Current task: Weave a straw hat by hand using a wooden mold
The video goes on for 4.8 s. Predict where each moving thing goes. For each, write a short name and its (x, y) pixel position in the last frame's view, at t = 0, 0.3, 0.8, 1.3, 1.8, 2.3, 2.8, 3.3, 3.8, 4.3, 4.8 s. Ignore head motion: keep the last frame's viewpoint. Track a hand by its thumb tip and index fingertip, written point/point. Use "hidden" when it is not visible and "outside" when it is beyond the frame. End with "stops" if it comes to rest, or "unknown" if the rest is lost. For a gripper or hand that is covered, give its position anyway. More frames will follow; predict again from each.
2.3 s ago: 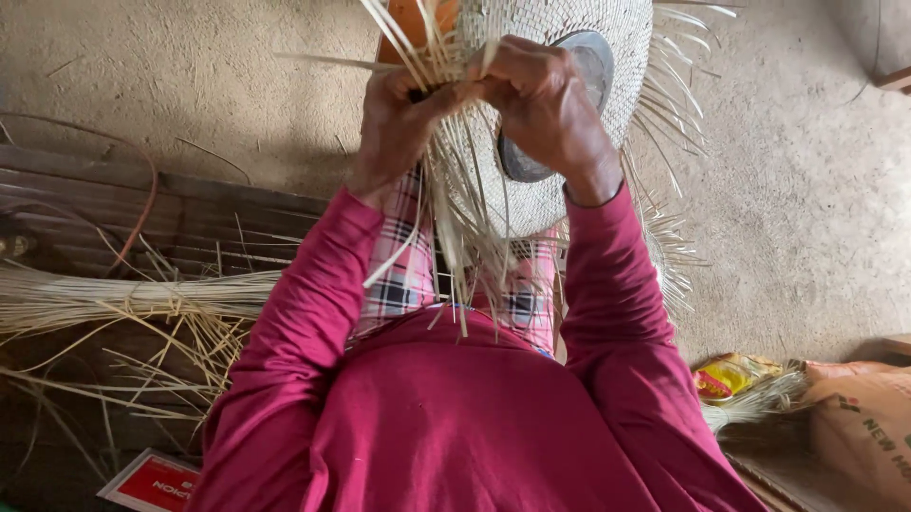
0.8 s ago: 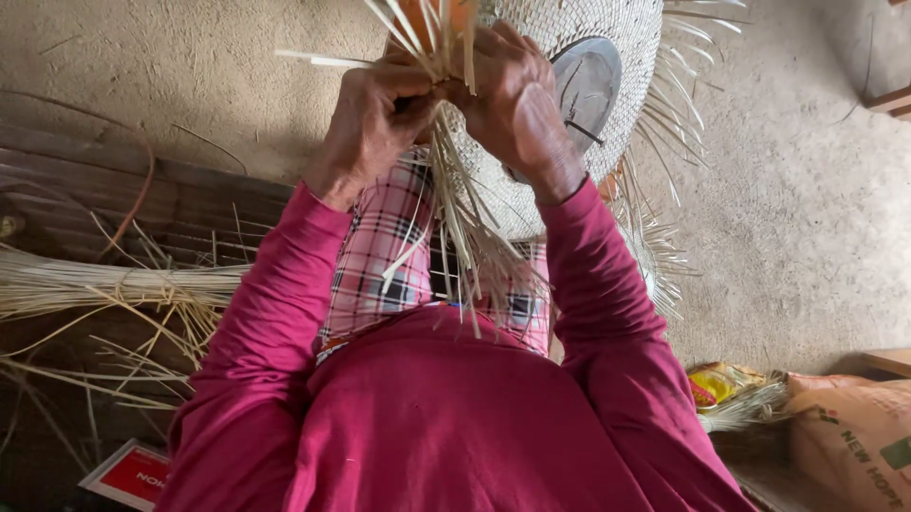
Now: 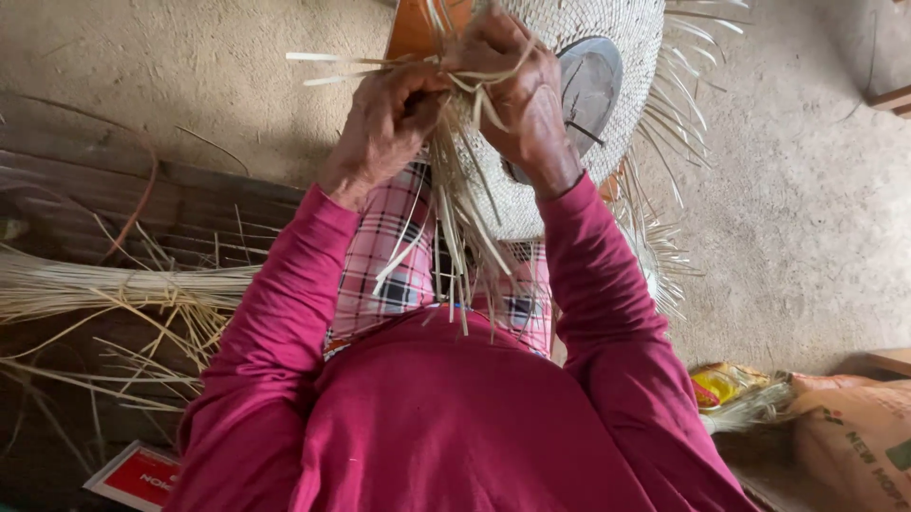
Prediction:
left hand: (445, 94)/(452, 94) (447, 91)/(449, 99) (446, 96)/(436, 106) (452, 99)/(435, 113) (451, 89)/(454, 106) (453, 85)/(459, 77) (453, 84)/(453, 82) (466, 89)/(463, 105) (461, 86)/(467, 74) (456, 84)/(458, 92) (468, 79)/(462, 60)
right hand: (441, 57)/(457, 62) (450, 83)/(460, 97) (448, 95)/(453, 94) (453, 81)/(465, 94) (456, 92)/(463, 107) (451, 50)/(468, 62) (460, 52)/(466, 69) (472, 101)/(478, 115) (471, 32)/(471, 50) (453, 163)/(471, 171) (478, 43)/(480, 57)

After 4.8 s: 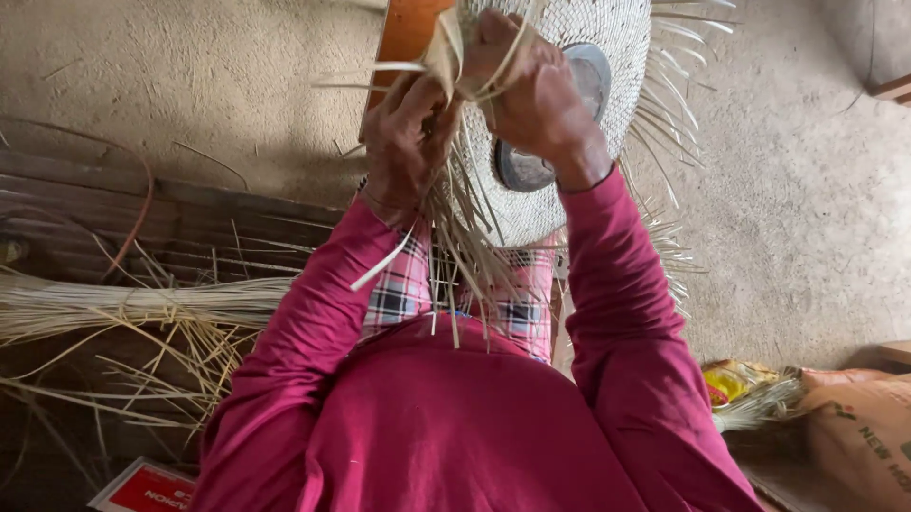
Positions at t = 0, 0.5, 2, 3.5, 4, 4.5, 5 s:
left hand: (459, 92)/(453, 75) (461, 96)/(455, 64) (437, 107)/(423, 110) (444, 102)/(438, 109) (439, 103)/(438, 115) (438, 99)/(437, 115) (444, 92)/(441, 101)
right hand: (467, 58)/(469, 71) (503, 52)/(491, 46) (391, 167)/(391, 168) (437, 81)/(458, 93) (447, 107)/(448, 116) (444, 86)/(456, 101) (440, 73)/(462, 69)

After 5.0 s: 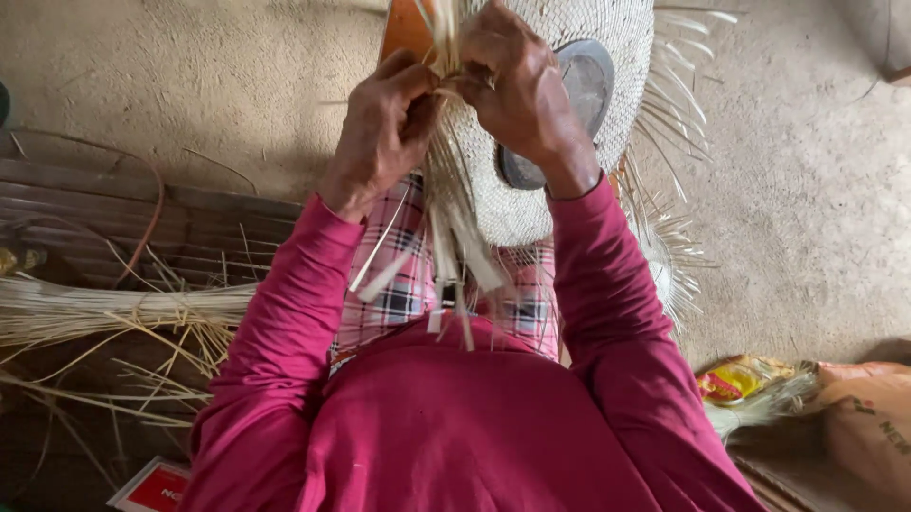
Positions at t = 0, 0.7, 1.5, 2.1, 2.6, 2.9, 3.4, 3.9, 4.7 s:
left hand: (446, 91)/(442, 100) (455, 86)/(458, 77) (456, 86)/(462, 73) (450, 85)/(441, 103) (442, 65)/(438, 78) (452, 72)/(436, 82) (453, 102)/(444, 112) (468, 117)/(448, 145) (463, 142)/(462, 135)
right hand: (441, 72)/(462, 67) (453, 60)/(464, 73) (453, 44)/(465, 53) (483, 65)/(478, 87) (566, 143)/(573, 154) (554, 104)/(556, 124) (564, 98)/(565, 113) (444, 198)/(477, 192) (459, 195)/(482, 209)

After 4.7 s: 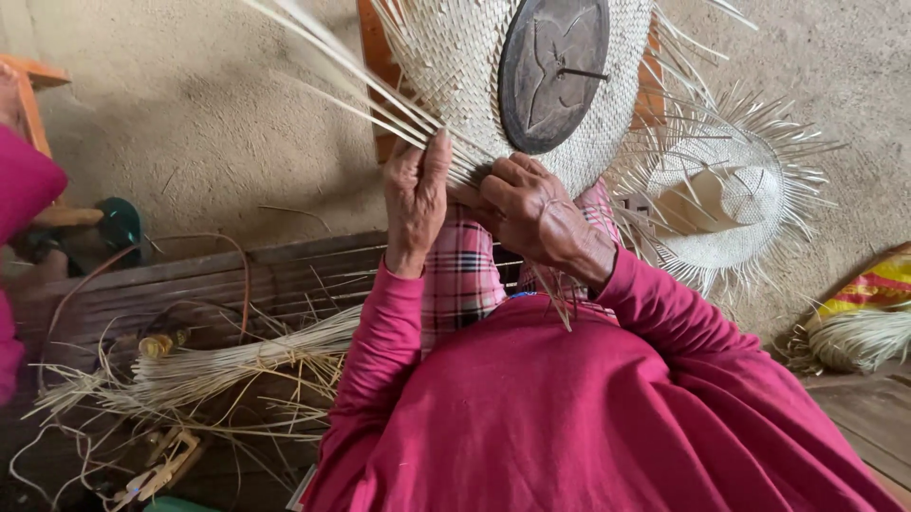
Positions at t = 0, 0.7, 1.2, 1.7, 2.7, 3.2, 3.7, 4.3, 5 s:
left hand: (447, 142)/(448, 132) (439, 149)/(434, 137) (434, 152)/(421, 149) (427, 160)/(425, 154) (425, 155)/(434, 139) (442, 137)/(434, 108) (439, 132)/(429, 107) (439, 125)/(446, 127) (433, 124)/(436, 105)
right hand: (459, 198)/(488, 202) (457, 113)/(461, 122) (412, 219)/(414, 224) (485, 91)/(462, 91) (418, 124)/(424, 119) (433, 107)/(444, 123) (429, 105)/(442, 114) (454, 134)/(462, 138) (483, 91)/(487, 103)

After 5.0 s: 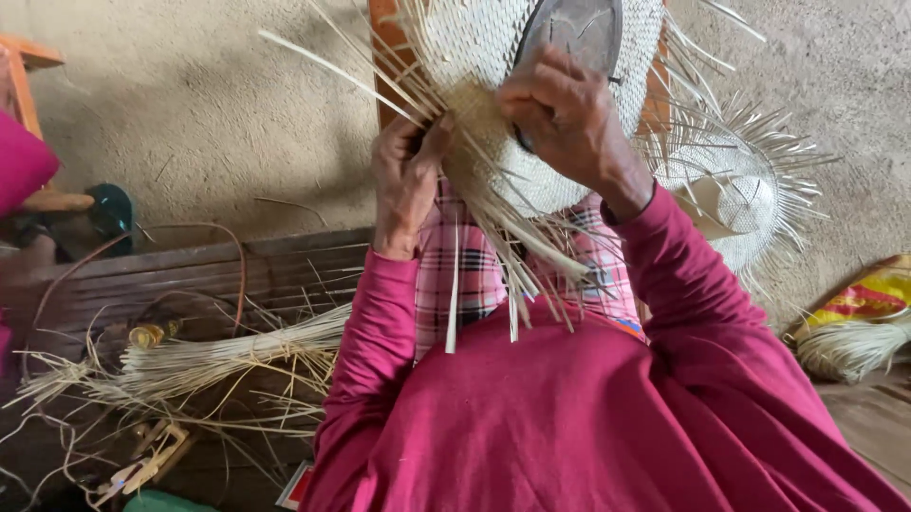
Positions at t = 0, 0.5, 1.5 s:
left hand: (447, 122)/(451, 103) (454, 135)/(430, 116) (436, 143)/(417, 141)
right hand: (499, 90)/(503, 102) (431, 100)/(439, 105) (406, 225)/(407, 232)

